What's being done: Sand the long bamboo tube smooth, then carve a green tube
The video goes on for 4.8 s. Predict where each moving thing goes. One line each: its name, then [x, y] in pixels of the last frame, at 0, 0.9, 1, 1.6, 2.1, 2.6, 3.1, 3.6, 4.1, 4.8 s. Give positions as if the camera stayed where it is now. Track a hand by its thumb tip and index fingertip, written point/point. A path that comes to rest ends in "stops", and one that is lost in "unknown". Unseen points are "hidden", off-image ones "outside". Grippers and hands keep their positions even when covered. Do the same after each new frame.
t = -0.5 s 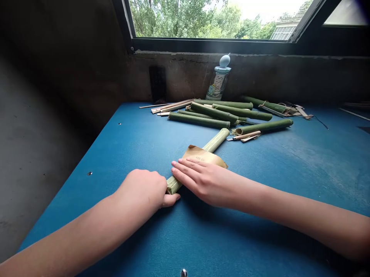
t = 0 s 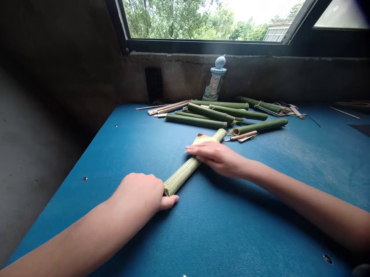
pale peeled bamboo tube: [193, 164] [192, 163] [191, 163] [194, 164] [198, 164] [198, 161] [198, 161] [196, 161] [197, 158] [185, 158]
tan sandpaper sheet: [203, 143] [188, 157] [198, 144] [197, 149] [189, 159] [179, 169] [188, 159] [189, 156] [215, 129] [195, 141]
left hand: [175, 197]/[152, 206] [174, 192]/[151, 202] [175, 192]/[151, 203] [176, 194]/[151, 205] [175, 193]/[151, 204] [173, 188]/[156, 196] [178, 185]/[155, 198] [177, 184]/[152, 198] [181, 181]/[168, 179] [175, 170]/[158, 176]
right hand: [197, 160]/[184, 156] [180, 181]/[173, 164] [192, 159]/[186, 150] [179, 162]/[182, 162] [191, 179]/[178, 161] [176, 177]/[168, 175] [184, 166]/[174, 165] [183, 164]/[173, 161] [206, 131]/[200, 132] [194, 149]/[182, 146]

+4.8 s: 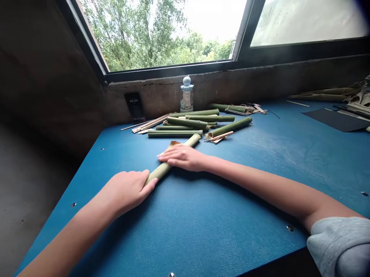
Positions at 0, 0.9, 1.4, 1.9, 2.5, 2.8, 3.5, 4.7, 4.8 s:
pale peeled bamboo tube: [166, 167] [158, 167] [149, 176] [152, 174] [151, 177] [151, 177] [152, 176] [152, 182] [151, 180]
tan sandpaper sheet: [173, 151] [184, 137] [164, 155] [170, 148] [167, 155] [164, 157] [168, 154] [161, 170] [169, 157]
left hand: [157, 179]/[144, 188] [145, 183]/[129, 195] [155, 179]/[139, 188] [156, 178]/[139, 188] [156, 180]/[139, 189] [157, 178]/[141, 189] [158, 180]/[142, 189] [155, 181]/[141, 194] [153, 184]/[136, 196]
right hand: [172, 158]/[163, 157] [179, 144]/[172, 142] [160, 175]/[149, 170] [163, 159]/[160, 156] [162, 166]/[155, 164] [160, 172]/[152, 165] [163, 171]/[155, 166] [164, 178]/[156, 169] [167, 169]/[161, 163]

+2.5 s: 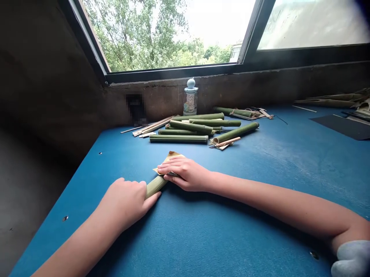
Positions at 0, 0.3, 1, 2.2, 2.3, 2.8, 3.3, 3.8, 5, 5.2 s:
pale peeled bamboo tube: [153, 188] [152, 187] [153, 187] [153, 194] [152, 191] [157, 188] [158, 188] [163, 185] [163, 186] [166, 188]
tan sandpaper sheet: [170, 163] [167, 166] [171, 162] [164, 180] [172, 165] [161, 182] [165, 176] [167, 172] [170, 162] [170, 170]
left hand: [158, 192]/[139, 202] [159, 190]/[141, 201] [160, 192]/[142, 201] [157, 193]/[141, 207] [155, 197]/[136, 210] [156, 194]/[140, 209] [155, 199]/[136, 215] [160, 198]/[141, 206] [159, 205]/[140, 220] [160, 206]/[142, 218]
right hand: [165, 177]/[157, 173] [162, 182]/[154, 174] [166, 182]/[157, 175] [167, 190]/[158, 180] [171, 179]/[164, 172] [166, 193]/[151, 186] [168, 187]/[155, 178] [169, 181]/[158, 178] [170, 178]/[160, 173] [168, 187]/[158, 180]

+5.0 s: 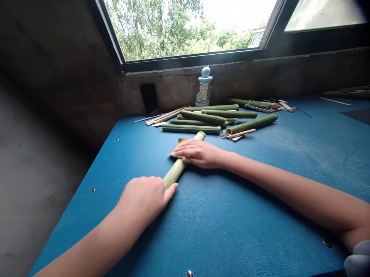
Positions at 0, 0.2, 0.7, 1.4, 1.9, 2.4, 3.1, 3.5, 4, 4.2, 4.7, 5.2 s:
tan sandpaper sheet: [183, 148] [183, 155] [178, 158] [173, 158] [169, 160] [167, 159] [192, 131] [181, 145] [186, 141] [190, 137] [200, 128] [193, 133]
right hand: [183, 163]/[173, 158] [182, 170]/[172, 164] [183, 176]/[170, 166] [176, 174]/[164, 167] [171, 178]/[158, 171] [168, 182]/[154, 164] [183, 143]/[175, 142] [178, 155]/[168, 153] [183, 150]/[172, 149] [185, 147]/[175, 145] [193, 138]/[183, 135] [186, 142]/[179, 141]

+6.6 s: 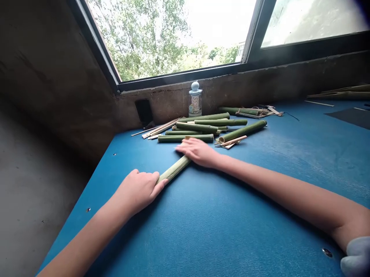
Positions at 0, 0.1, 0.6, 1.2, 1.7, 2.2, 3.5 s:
tan sandpaper sheet: [187, 145] [190, 142] [188, 144] [169, 160] [174, 159] [169, 159] [192, 143]
left hand: [166, 180]/[154, 188] [166, 179]/[153, 189] [166, 176]/[151, 188] [164, 186]/[149, 188] [163, 186]/[147, 190] [163, 186]/[148, 191] [164, 186]/[147, 193]
right hand: [181, 155]/[173, 154] [182, 151]/[176, 151] [182, 151]/[175, 151] [173, 167]/[162, 166] [171, 163]/[163, 164] [171, 167]/[161, 165] [186, 150]/[179, 150]

